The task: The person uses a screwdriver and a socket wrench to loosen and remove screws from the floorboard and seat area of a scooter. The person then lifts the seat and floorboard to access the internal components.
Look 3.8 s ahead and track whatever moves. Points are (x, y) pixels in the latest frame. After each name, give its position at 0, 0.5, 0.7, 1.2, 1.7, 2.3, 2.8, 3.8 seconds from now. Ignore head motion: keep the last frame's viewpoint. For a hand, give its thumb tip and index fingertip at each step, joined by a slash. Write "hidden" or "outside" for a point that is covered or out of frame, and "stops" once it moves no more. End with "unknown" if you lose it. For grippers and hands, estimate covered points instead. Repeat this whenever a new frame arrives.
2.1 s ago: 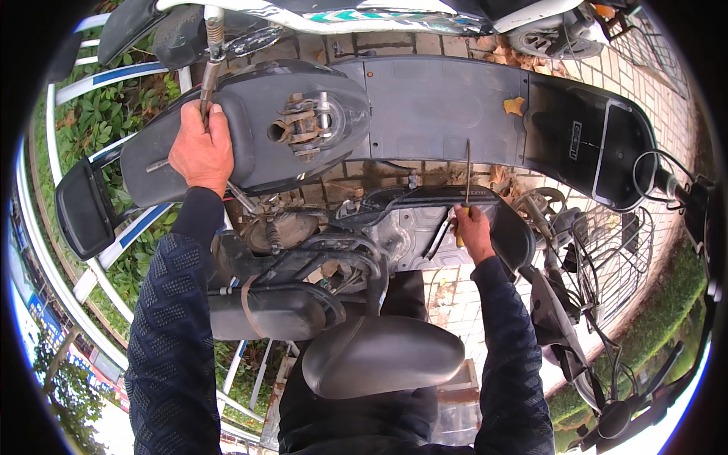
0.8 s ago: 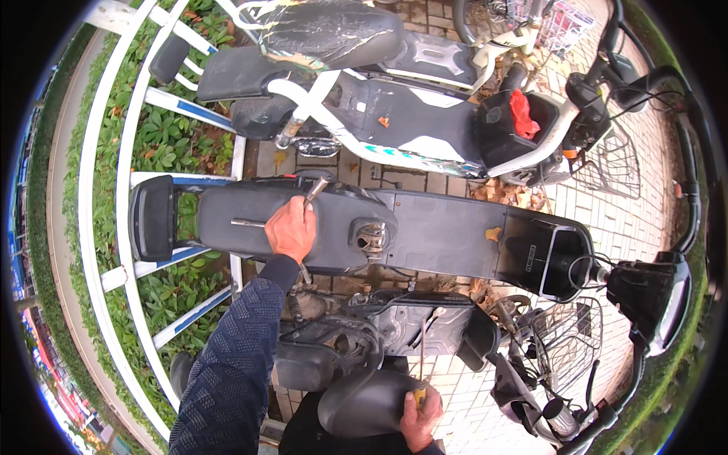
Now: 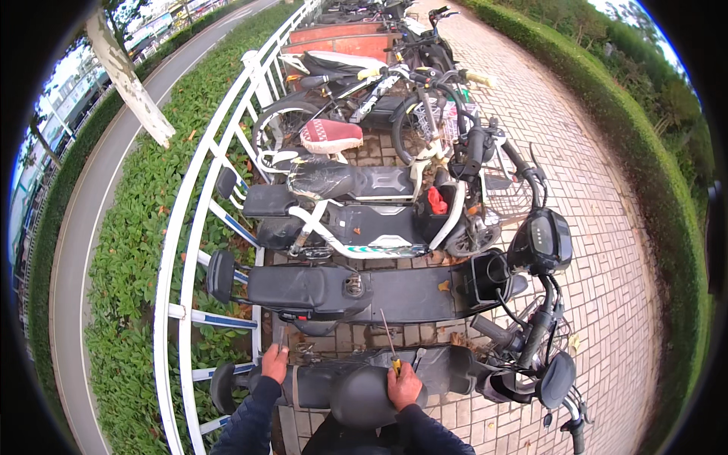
yellow-handled screwdriver: (391, 347) (427, 365) (441, 394) (465, 450) (457, 445) stops
metal three-way socket wrench: (280, 355) (284, 441) outside (290, 421) (282, 430) (286, 425) (293, 418) (301, 418)
left hand: (285, 350)/(284, 354) (286, 430)/(287, 435) (284, 445)/(283, 446) (298, 415)/(291, 416) (290, 425)/(284, 426) (292, 418)/(288, 421) (300, 408)/(295, 412) (310, 414)/(306, 416)
right hand: (391, 369)/(400, 364) (424, 382)/(430, 377) (439, 411)/(446, 405) outside outside (458, 454)/(458, 453) stops

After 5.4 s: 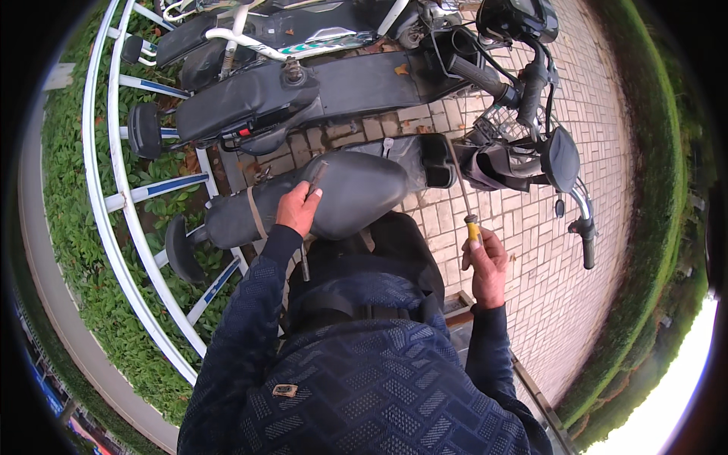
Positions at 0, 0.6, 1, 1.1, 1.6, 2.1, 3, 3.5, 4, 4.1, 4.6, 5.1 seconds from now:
yellow-handled screwdriver: (468, 208) (627, 216) (612, 208) (610, 207) (633, 235) (313, 225) (245, 298) (240, 275) (308, 195) (307, 193) (301, 192) (296, 190)
metal three-way socket wrench: (304, 210) (322, 202) (310, 195) (296, 193) (349, 219) (313, 247) (246, 316) (239, 294) (299, 198) (300, 195) (296, 189) (292, 182)
left hand: (318, 192)/(307, 199) (335, 184)/(324, 190) (323, 180)/(310, 190) (309, 177)/(298, 188) (360, 192)/(355, 203) (325, 217)/(325, 226) (240, 288)/(246, 293) (236, 261)/(243, 267) (315, 187)/(309, 195) (315, 185)/(306, 193) (308, 182)/(299, 185) (304, 182)/(295, 186)
right hand: (471, 242)/(468, 233) (611, 228)/(607, 224) (598, 223)/(598, 219) (597, 222)/(597, 219) (609, 237)/(610, 232) (346, 260)/(342, 232) (424, 193)/(439, 167) (325, 242)/(319, 222) (589, 227)/(590, 221) (592, 221)/(594, 214) (580, 218)/(589, 209) (577, 217)/(587, 209)

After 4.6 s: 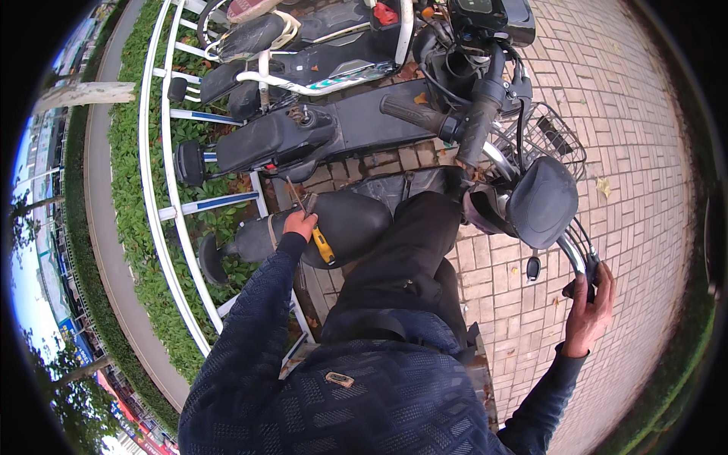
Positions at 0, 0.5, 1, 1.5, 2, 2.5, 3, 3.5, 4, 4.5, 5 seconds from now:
yellow-handled screwdriver: (309, 223) (308, 220) (279, 165) (248, 96) (382, 60) (421, 108) (431, 103) (421, 99) (403, 106) (398, 75) (377, 66)
metal three-way socket wrench: (305, 221) (304, 213) (277, 162) (247, 99) (363, 72) (411, 117) (388, 113) (394, 110) (395, 118) (390, 101) (381, 81)
left hand: (315, 215)/(310, 216) (314, 215)/(309, 217) (274, 215)/(269, 214) (256, 95)/(251, 97) (391, 57)/(387, 66) (430, 93)/(424, 108) (401, 83)/(409, 99) (408, 84)/(414, 100) (417, 109)/(418, 112) (410, 86)/(409, 89) (401, 71)/(401, 75)
right hand: (584, 276)/(601, 264) (580, 275)/(598, 264) (574, 285)/(596, 270) (583, 283)/(595, 277) (402, 192)/(420, 171) (416, 123)/(407, 126) (422, 124)/(415, 126) (403, 130)/(414, 128) (411, 123)/(419, 123) (426, 156)/(423, 158) (429, 143)/(427, 144)

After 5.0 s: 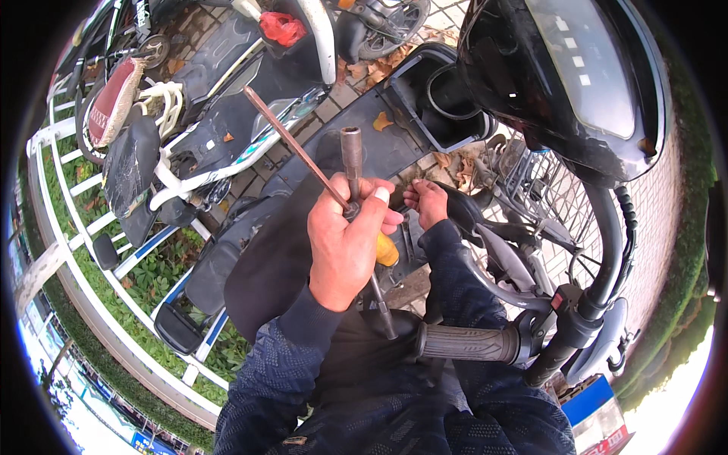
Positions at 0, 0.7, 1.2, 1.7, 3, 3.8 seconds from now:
yellow-handled screwdriver: (336, 193) (375, 194) (426, 202) (433, 235) (421, 217) (416, 190)
metal three-way socket wrench: (359, 227) (381, 236) (415, 247) (420, 265) (439, 239) (441, 203)
left hand: (385, 190)/(385, 193) (410, 205)/(401, 210) (449, 222)/(430, 220) (444, 254)/(442, 254) (422, 237)/(409, 220) (401, 210)/(390, 197)
right hand: (416, 181)/(413, 182) (424, 210)/(414, 211) (417, 266)/(421, 256) (471, 228)/(447, 231) (440, 194)/(436, 205) (447, 163)/(439, 171)

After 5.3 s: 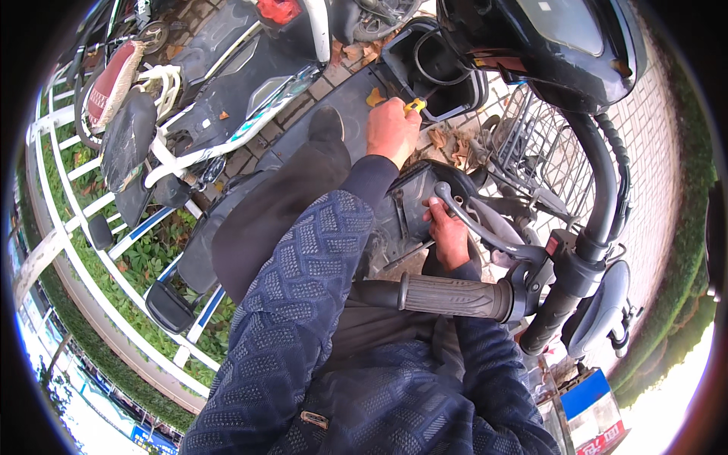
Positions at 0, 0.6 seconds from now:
yellow-handled screwdriver: (414, 107) (408, 142)
metal three-way socket wrench: (430, 237) (430, 196)
left hand: (414, 111)/(404, 110) (390, 160)/(388, 156)
right hand: (433, 199)/(425, 201) (446, 147)/(429, 148)

